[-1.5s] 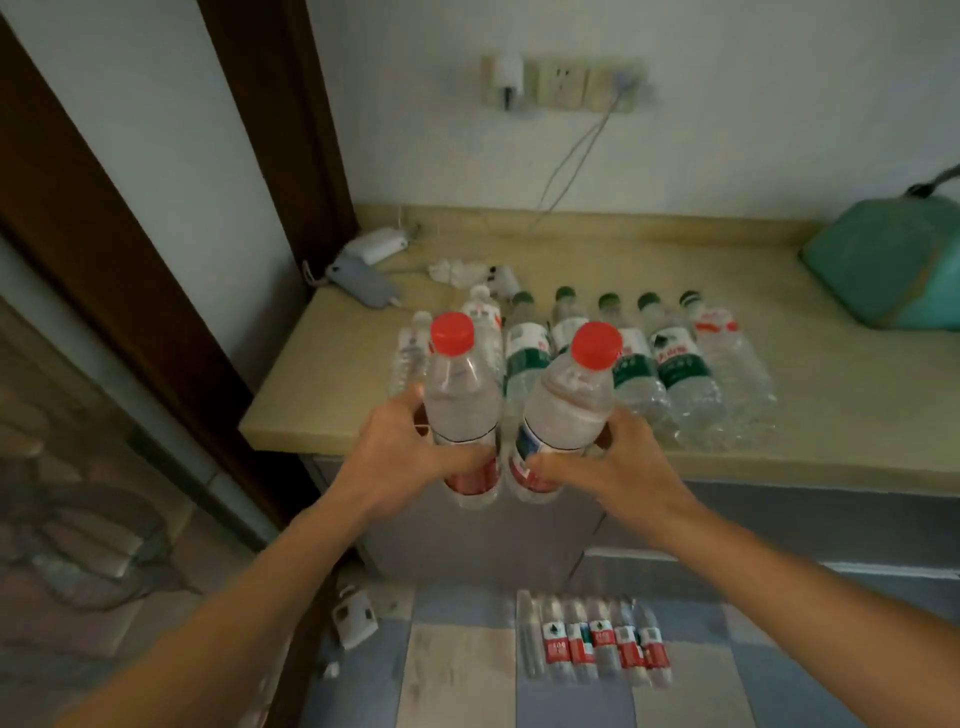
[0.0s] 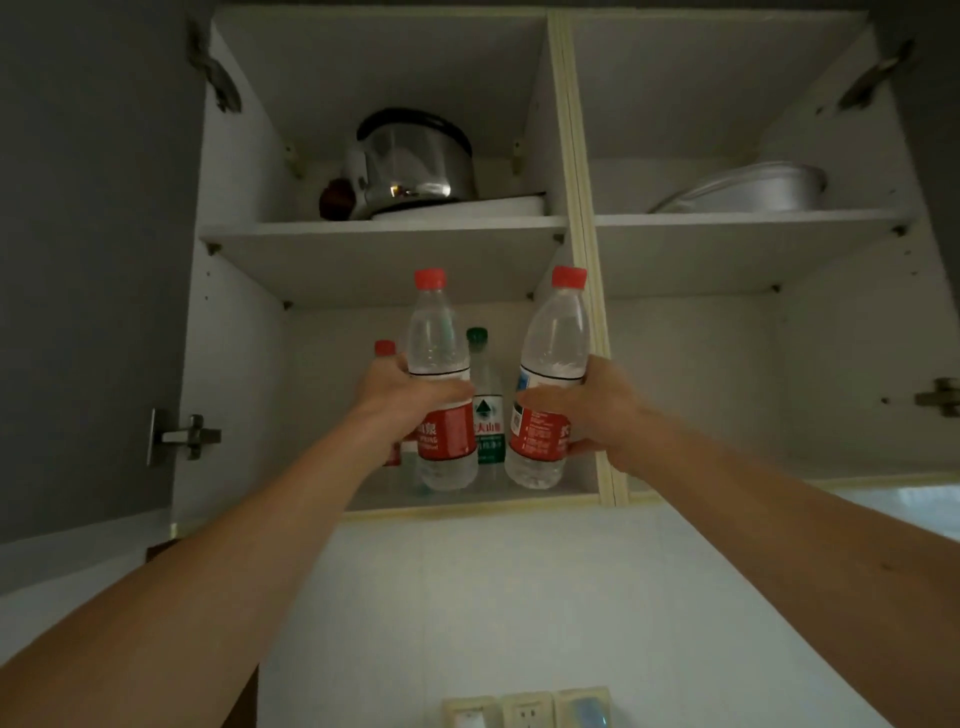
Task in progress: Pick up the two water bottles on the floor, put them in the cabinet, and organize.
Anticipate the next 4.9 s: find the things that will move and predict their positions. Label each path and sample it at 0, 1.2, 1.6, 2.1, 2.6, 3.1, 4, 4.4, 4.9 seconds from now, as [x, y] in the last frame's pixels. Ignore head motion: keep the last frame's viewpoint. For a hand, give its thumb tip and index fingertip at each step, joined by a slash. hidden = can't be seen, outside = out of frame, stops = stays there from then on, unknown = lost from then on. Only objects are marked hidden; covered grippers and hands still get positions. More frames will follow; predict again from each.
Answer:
red-capped, red-label water bottle: [441, 383] [470, 406] stops
red-capped, red-label water bottle: [549, 383] [524, 403] stops
red-capped bottle with landscape label: [386, 405] [386, 405] [386, 405] [386, 405] [386, 405] [366, 412] [324, 417] [299, 416] [303, 418]
blue-capped water bottle: hidden [417, 408] [417, 408] [417, 408] [417, 408] [396, 418] [371, 420] [345, 422] [341, 424]
left hand: [476, 389]/[448, 372] [495, 455]/[447, 353] [503, 447]/[461, 357] [368, 380]/[343, 350] [373, 432]/[350, 395] [367, 440]/[351, 388] [334, 441]/[322, 407] [322, 444]/[293, 372] [312, 469]/[319, 379]
right hand: [517, 401]/[533, 376] [500, 445]/[527, 404] [519, 448]/[542, 421] [443, 420]/[459, 374] [389, 440]/[421, 383] [380, 452]/[414, 410] [357, 459]/[384, 421] [336, 456]/[369, 417] [334, 458]/[360, 424]

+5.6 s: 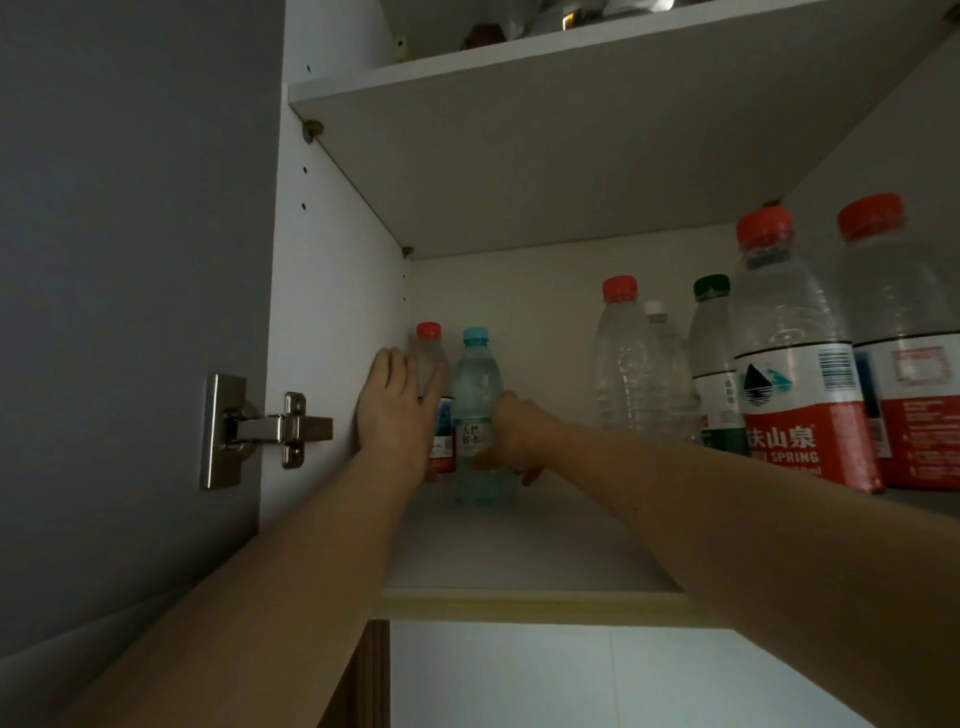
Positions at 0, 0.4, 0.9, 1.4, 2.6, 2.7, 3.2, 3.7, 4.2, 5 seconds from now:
red-capped bottle without label: [629, 386] [629, 386] [629, 386] [597, 400] [529, 408] stops
white-capped bottle without label: [669, 390] [669, 390] [669, 390] [669, 390] [595, 408] [596, 406] [612, 409] [599, 409] [590, 408] [584, 409]
left hand: [438, 465]/[440, 355] [431, 451]/[436, 352] [508, 400]/[465, 364] [582, 411]/[533, 363] [570, 441]/[522, 312] [567, 442]/[520, 310] [561, 447]/[514, 313] [554, 471]/[551, 344] [517, 460]/[545, 357] [541, 471]/[540, 352]
right hand: [471, 464]/[497, 418] [473, 468]/[498, 429] [587, 401]/[581, 331] [627, 458]/[628, 398] [607, 421]/[662, 385] [591, 423]/[645, 395] [580, 437]/[626, 405] [580, 455]/[608, 424] [576, 461]/[603, 433] [576, 455]/[595, 429]

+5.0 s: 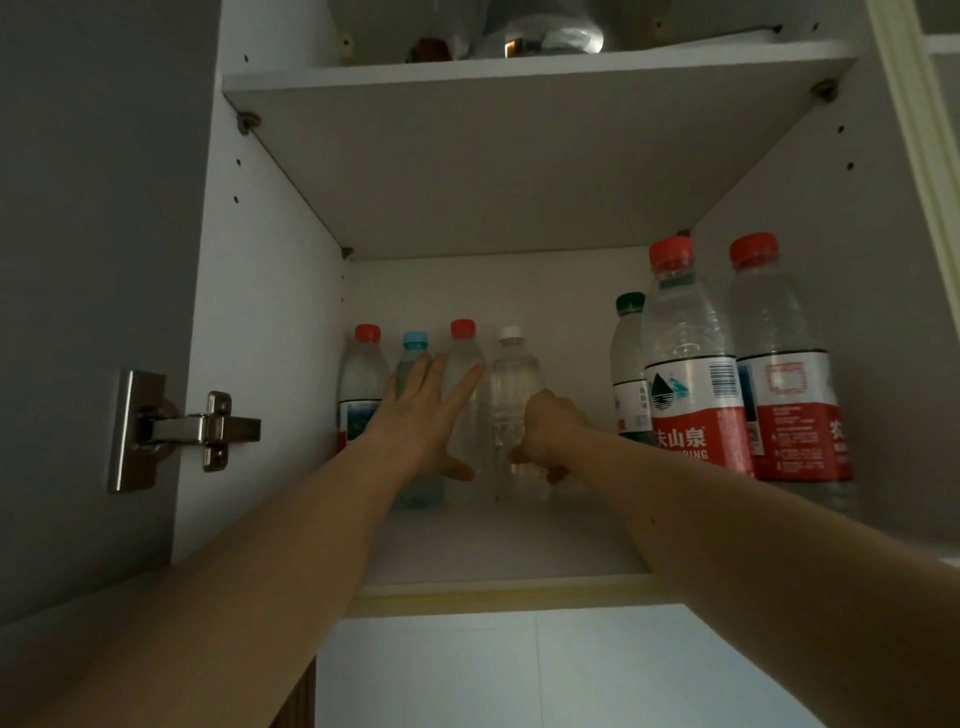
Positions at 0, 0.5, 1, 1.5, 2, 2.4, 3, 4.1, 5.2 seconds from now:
red-capped, red-label water bottle: [694, 378] [694, 378] [694, 378] [691, 383] [564, 385] [400, 398] [372, 400] [365, 407] [365, 407]
red-capped, red-label water bottle: [785, 377] [785, 377] [785, 377] [778, 380] [667, 381] [526, 395] [461, 399] stops
green-capped, green-label water bottle: [633, 396] [633, 396] [633, 396] [633, 396] [633, 396] [633, 396] [633, 396] [640, 396] [603, 400]
green-capped, green-label water bottle: hidden hidden hidden hidden [704, 387] [704, 387] [704, 387] [702, 393] [682, 396]
left hand: [474, 472]/[476, 357] [483, 393]/[445, 335] [751, 375]/[611, 286] [765, 451]/[651, 319] [612, 453]/[521, 300] [443, 453]/[357, 318] [420, 445]/[335, 350] [630, 337]/[650, 391] [627, 440]/[581, 369]
right hand: [507, 456]/[526, 431] [516, 398]/[521, 377] [783, 377]/[798, 278] [771, 453]/[805, 391] [658, 467]/[675, 395] [507, 476]/[536, 407] [467, 447]/[492, 381] [668, 428]/[700, 367] [660, 443]/[676, 428]

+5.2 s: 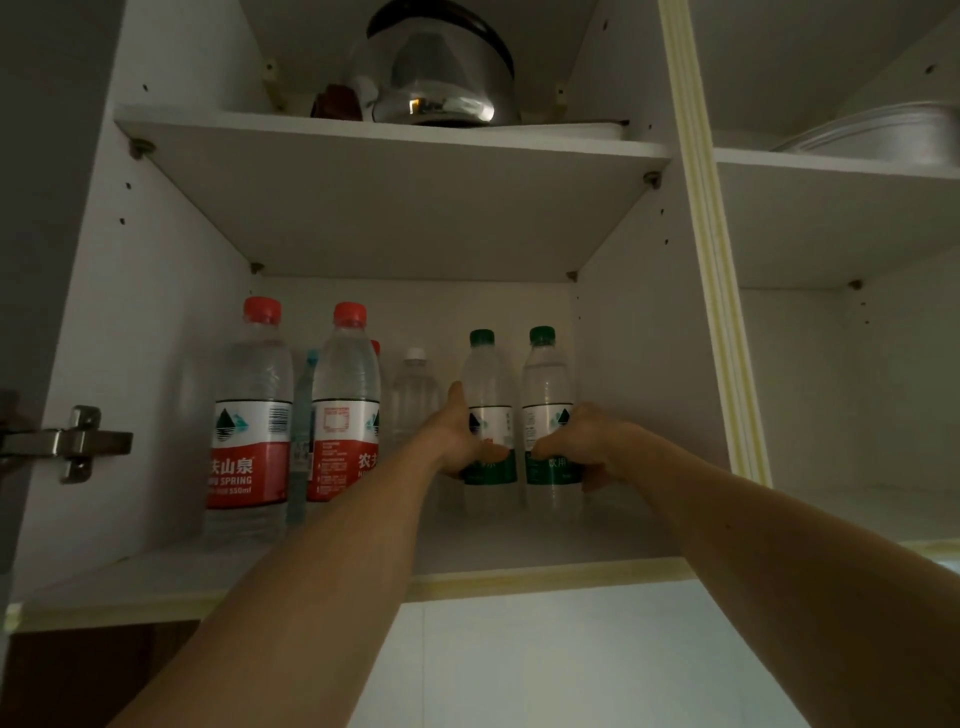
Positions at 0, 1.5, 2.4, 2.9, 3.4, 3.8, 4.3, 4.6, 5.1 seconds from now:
red-capped, red-label water bottle: [250, 420] [250, 420] [250, 420] [250, 420] [257, 419] [298, 415] [387, 415] stops
red-capped, red-label water bottle: [345, 416] [345, 416] [345, 416] [345, 416] [344, 416] [388, 413] [568, 412] [570, 415] [564, 419]
green-capped, green-label water bottle: [487, 420] [465, 425] stops
green-capped, green-label water bottle: [549, 419] [526, 423] [511, 424] stops
left hand: [505, 456]/[475, 390] [479, 468]/[477, 365] [459, 467]/[460, 362] [449, 308]/[424, 284] [295, 431]/[205, 358] [339, 442]/[265, 345] [422, 447]/[374, 364] [441, 483]/[362, 356] [439, 481]/[359, 360]
right hand: [531, 460]/[547, 447] [514, 474]/[525, 447] [497, 465]/[513, 452] [487, 420]/[504, 433] [312, 453]/[345, 418] [362, 457]/[405, 374] [543, 450]/[578, 371] [550, 455]/[590, 378] [548, 492]/[540, 359]

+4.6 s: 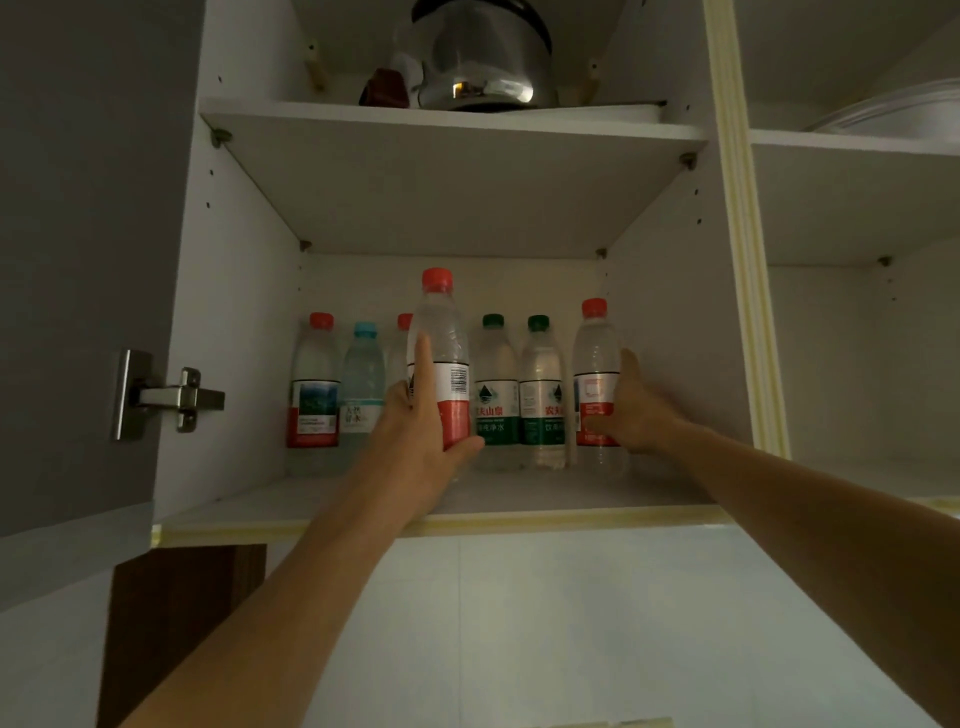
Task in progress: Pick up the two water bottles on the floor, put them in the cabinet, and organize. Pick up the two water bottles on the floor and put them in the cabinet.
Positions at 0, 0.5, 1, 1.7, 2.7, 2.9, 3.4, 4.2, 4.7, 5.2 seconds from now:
left hand: [488, 440]/[421, 326] [485, 439]/[420, 330] [485, 436]/[421, 328] [476, 425]/[429, 331] unknown
right hand: [581, 420]/[618, 350] [578, 453]/[572, 332] [594, 452]/[573, 340] [550, 428]/[566, 372] unknown

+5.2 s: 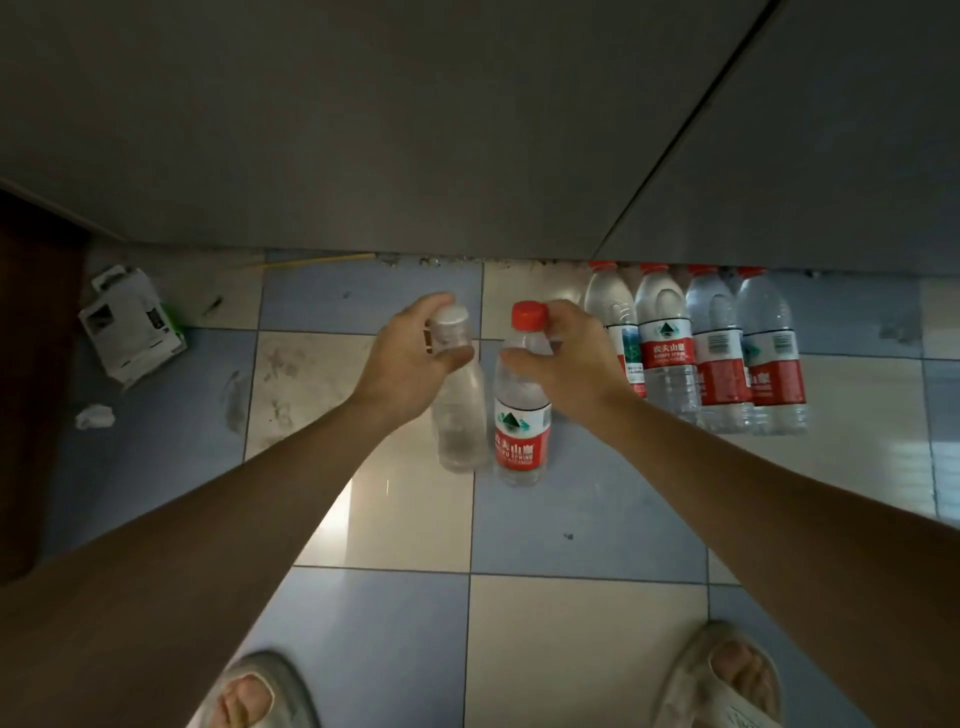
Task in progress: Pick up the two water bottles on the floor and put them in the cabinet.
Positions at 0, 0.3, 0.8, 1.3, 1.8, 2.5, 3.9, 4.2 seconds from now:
clear bottle with wide white cap: [458, 393] [411, 361] [398, 417] [400, 407] [200, 464] hidden hidden hidden
red-capped, red-label water bottle: [522, 398] [505, 359] [491, 368] [474, 372] hidden hidden hidden hidden
left hand: [472, 351]/[457, 301] [450, 352]/[434, 296] [438, 401]/[415, 351] [459, 409]/[408, 358] [415, 431]/[340, 358] unknown
right hand: [501, 351]/[522, 321] [506, 363]/[524, 317] [478, 369]/[514, 298] [474, 381]/[506, 322] [488, 431]/[526, 356] unknown

